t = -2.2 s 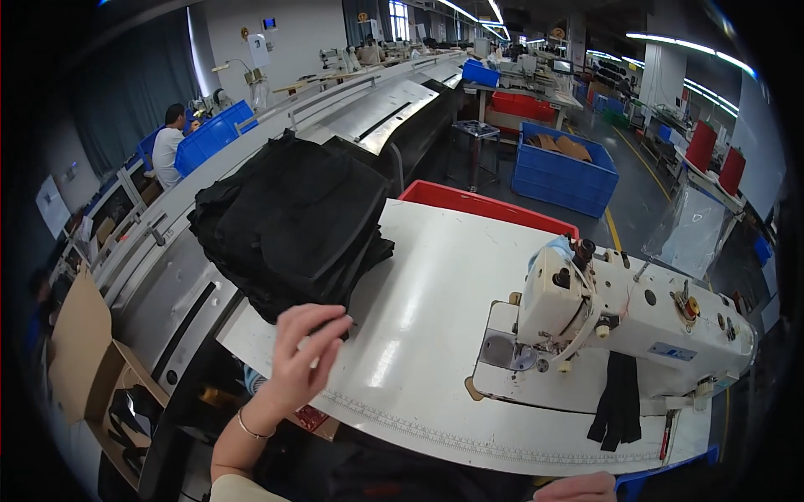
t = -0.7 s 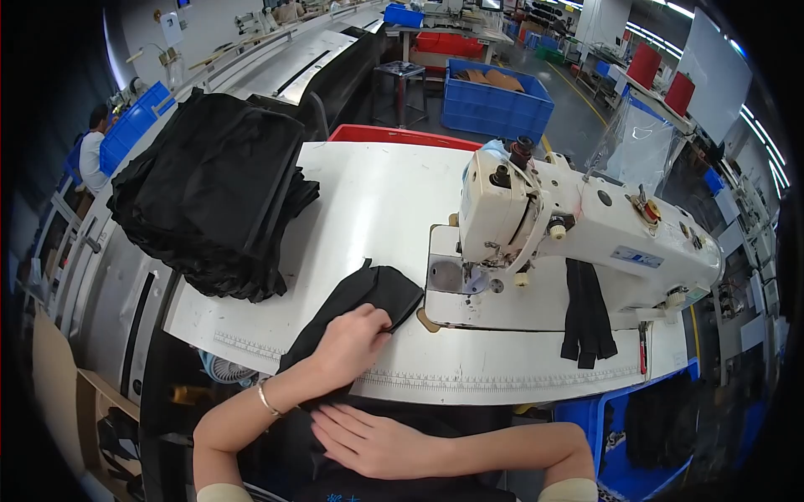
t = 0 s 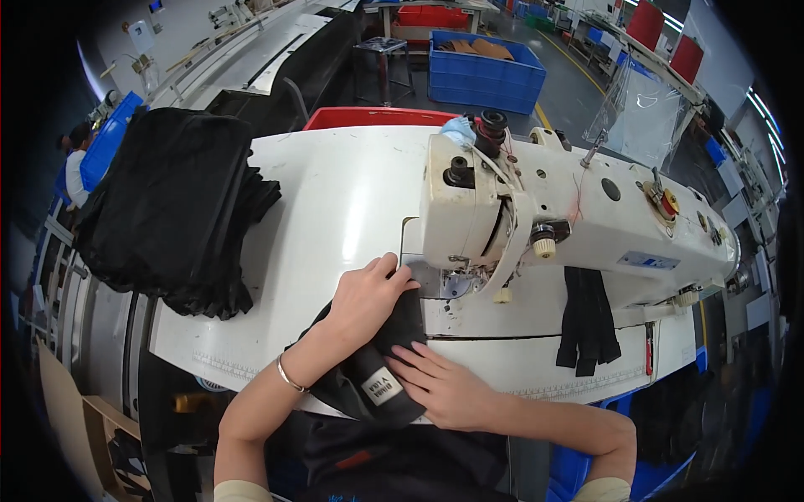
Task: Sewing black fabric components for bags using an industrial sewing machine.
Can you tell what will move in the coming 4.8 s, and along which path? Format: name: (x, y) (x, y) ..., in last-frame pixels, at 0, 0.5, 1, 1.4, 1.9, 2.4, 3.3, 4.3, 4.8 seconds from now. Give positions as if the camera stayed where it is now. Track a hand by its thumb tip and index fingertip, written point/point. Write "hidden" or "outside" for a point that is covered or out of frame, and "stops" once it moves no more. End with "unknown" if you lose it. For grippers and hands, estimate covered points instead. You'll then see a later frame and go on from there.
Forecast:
black fabric pouch with white label: (374, 358) (388, 332) (396, 321) (398, 306) (398, 306) (398, 306) (398, 306) (398, 306) (391, 271)
black zipper strip: hidden hidden hidden hidden hidden (590, 326) (465, 430) (429, 471) (448, 379)
left hand: (403, 283)/(399, 274) (429, 263)/(435, 242) (427, 260)/(435, 239) (384, 270)/(387, 263) (505, 376)/(520, 361) (561, 269)/(559, 258) (449, 434)/(458, 419) (419, 470)/(426, 469) (405, 351)/(415, 325)
right hand: (417, 407)/(393, 374) (444, 360)/(433, 345) (427, 367)/(419, 339) (570, 264)/(574, 248) (570, 231)/(575, 218) (605, 311)/(599, 307) (467, 434)/(479, 420) (416, 484)/(412, 468) (464, 393)/(450, 361)

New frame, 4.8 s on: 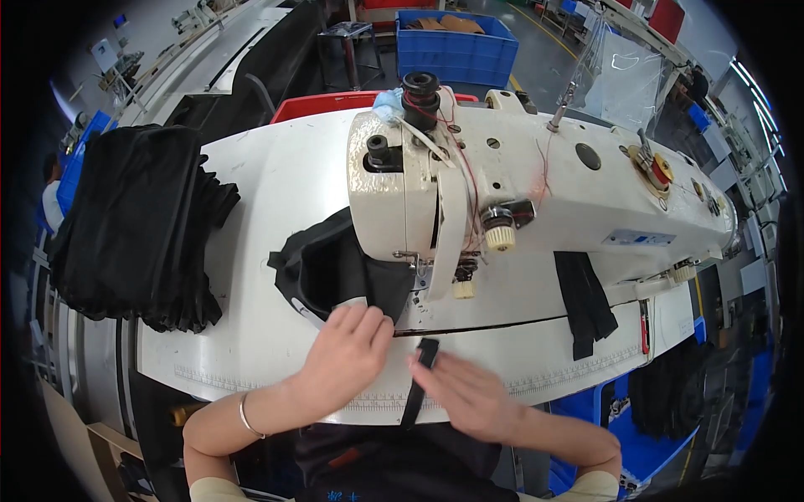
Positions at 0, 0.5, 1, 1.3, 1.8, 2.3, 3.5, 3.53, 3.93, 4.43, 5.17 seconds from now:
black fabric pouch with white label: (339, 270) (298, 258) (297, 237) (293, 242) (291, 242) (296, 250) (294, 254) (294, 255) (302, 249) (329, 249) (304, 282)
black zipper strip: (420, 376) (425, 372) (423, 387) (422, 398) (422, 399) (424, 392) (418, 377) (418, 377) (421, 372) (416, 351) (413, 375)
left hand: (373, 349)/(380, 321) (388, 327)/(403, 307) (373, 317)/(397, 289) (393, 320)/(404, 297) (393, 324)/(403, 302) (398, 324)/(408, 304) (382, 331)/(400, 314) (381, 331)/(399, 313) (380, 326)/(395, 304) (365, 315)/(381, 299) (378, 341)/(396, 318)
right hand: (440, 389)/(419, 359) (435, 339)/(428, 321) (439, 360)/(440, 346) (431, 361)/(434, 351) (428, 360)/(430, 351) (440, 355)/(440, 339) (418, 356)/(413, 351) (418, 356)/(413, 351) (455, 334)/(451, 335) (457, 325)/(450, 315) (437, 360)/(436, 357)

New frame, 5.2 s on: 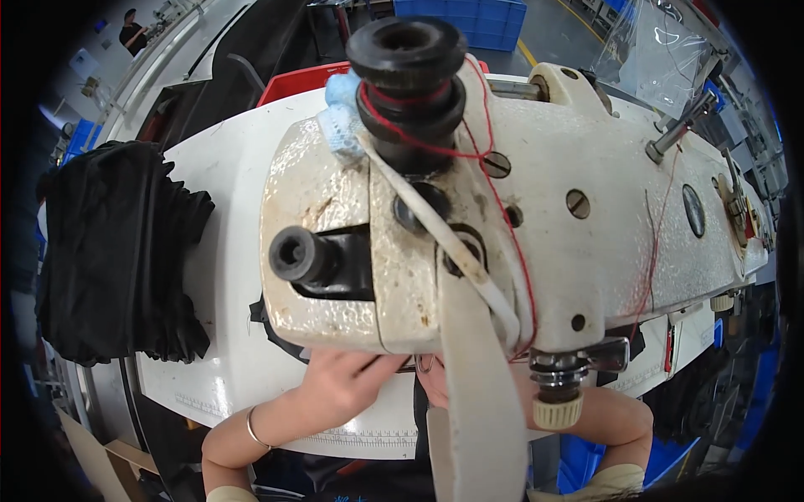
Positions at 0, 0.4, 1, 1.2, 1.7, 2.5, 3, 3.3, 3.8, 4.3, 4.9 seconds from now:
black fabric pouch with white label: (279, 339) (288, 359) (285, 287) (326, 339) (341, 364) (353, 363) (360, 360) (362, 364) (365, 363) (361, 362) (297, 241)
black zipper strip: (421, 402) (423, 413) (426, 385) (430, 380) (438, 403) (427, 377) (430, 376) (428, 375) (430, 374) (430, 366) (451, 427)
left hand: (380, 374)/(400, 351) (392, 384)/(412, 360) (382, 344)/(382, 337) (356, 456)/(356, 448) (372, 446)/(374, 431) (388, 462)/(403, 452) (389, 461)/(405, 444) (397, 462)/(412, 445) (398, 461)/(418, 443) (402, 452)/(417, 435) (409, 375)/(417, 332)
right hand: (448, 384)/(447, 382) (438, 398)/(433, 387) (452, 366)/(425, 352) (443, 454)/(421, 442) (422, 487)/(426, 449) (447, 471)/(436, 457) (444, 471)/(436, 459) (444, 473)/(435, 460) (443, 474)/(435, 457) (442, 471)/(436, 452) (429, 395)/(426, 379)

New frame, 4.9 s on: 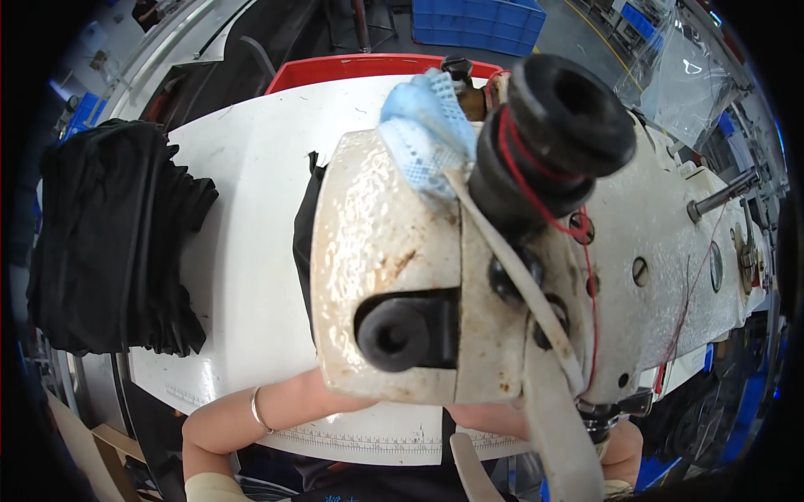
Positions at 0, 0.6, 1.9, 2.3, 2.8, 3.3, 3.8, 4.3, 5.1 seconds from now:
black fabric pouch with white label: (305, 238) hidden (322, 202) (314, 355) (264, 366) (263, 348) (260, 316) (263, 319) (250, 298)
black zipper strip: (448, 433) hidden (466, 406) (393, 457) (406, 378) (406, 395) (389, 385) (399, 376) (413, 400)
left hand: (410, 380)/(421, 338) (387, 360)/(408, 345) (385, 301)/(402, 278) (362, 403)/(373, 392) (380, 383)/(362, 332) (385, 359)/(384, 332) (373, 332)/(397, 299) (378, 334)/(396, 317) (386, 298)/(400, 265)
right hand: (428, 401)/(427, 385) (441, 394)/(437, 377) (448, 344)/(440, 317) (408, 467)/(399, 455) (401, 351)/(393, 348) (421, 416)/(398, 408) (417, 392)/(392, 385) (419, 407)/(410, 404) (433, 390)/(408, 358)

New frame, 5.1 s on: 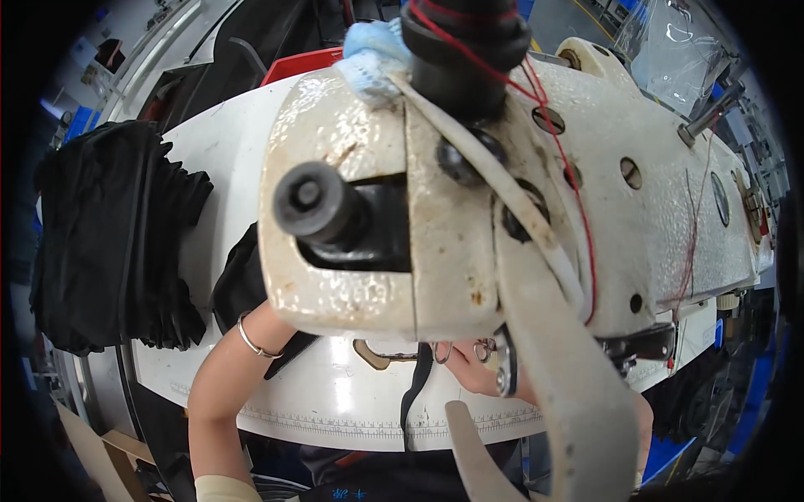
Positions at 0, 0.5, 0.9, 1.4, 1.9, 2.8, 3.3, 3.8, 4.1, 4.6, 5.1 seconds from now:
black fabric pouch with white label: (241, 286) (251, 276) (283, 279) (299, 296) (311, 331) (271, 290) (253, 304) (252, 348) (250, 352) (265, 339) (281, 330)
black zipper strip: (416, 387) (411, 385) (431, 357) (428, 392) (428, 337) (430, 382) (422, 392) (419, 392) (417, 391) (413, 391) (421, 390)
left hand: (381, 279)/(392, 243) (373, 294)/(385, 248) (247, 367)/(254, 352) (201, 332)/(223, 312) (389, 370)/(406, 334) (374, 334)/(385, 313) (365, 347)/(382, 320) (374, 355)/(389, 334) (372, 355)/(391, 333) (380, 349)/(403, 323) (397, 352)/(411, 324)
right hand: (435, 374)/(408, 340) (450, 375)/(417, 358) (425, 492)/(410, 485) (358, 322)/(351, 301) (431, 445)/(405, 415) (441, 345)/(444, 318) (438, 357)/(425, 336) (442, 357)/(438, 336) (430, 362)/(432, 339) (426, 365)/(418, 349) (456, 351)/(435, 344)

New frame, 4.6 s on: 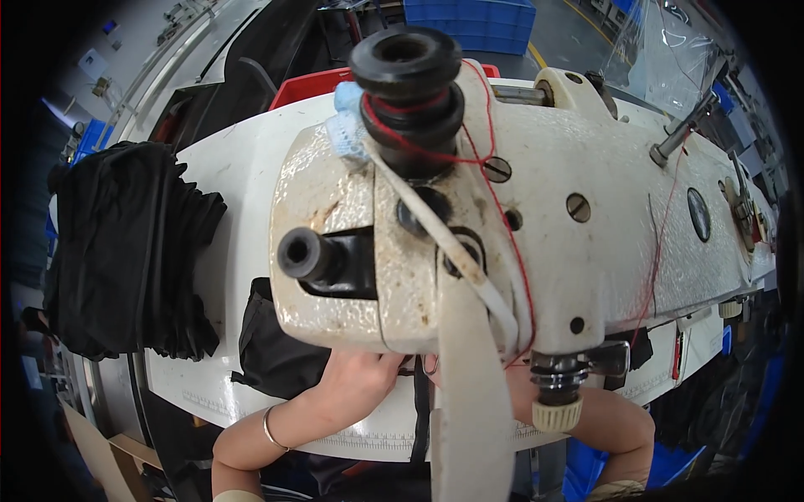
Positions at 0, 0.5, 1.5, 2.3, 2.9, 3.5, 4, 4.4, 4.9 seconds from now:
black fabric pouch with white label: (279, 351) (294, 343) (283, 308) (294, 303) (304, 303) (288, 320) (275, 360) (273, 327) (363, 363)
black zipper strip: (421, 404) (427, 403) (424, 399) (429, 397) (425, 379) (428, 397) (424, 417) (419, 397) (436, 376)
left hand: (389, 363)/(411, 339) (405, 367)/(418, 340) (395, 353)/(421, 330) (400, 341)/(417, 325) (399, 347)/(404, 326) (384, 350)/(403, 324) (401, 379)/(418, 356) (395, 352)/(413, 337) (392, 465)/(392, 455)
right hand: (433, 379)/(426, 364) (462, 367)/(440, 360) (459, 350)/(428, 335) (473, 353)/(469, 341) (465, 361)/(448, 334) (464, 379)/(433, 364) (439, 391)/(430, 375) (449, 371)/(449, 354) (452, 445)/(437, 431)

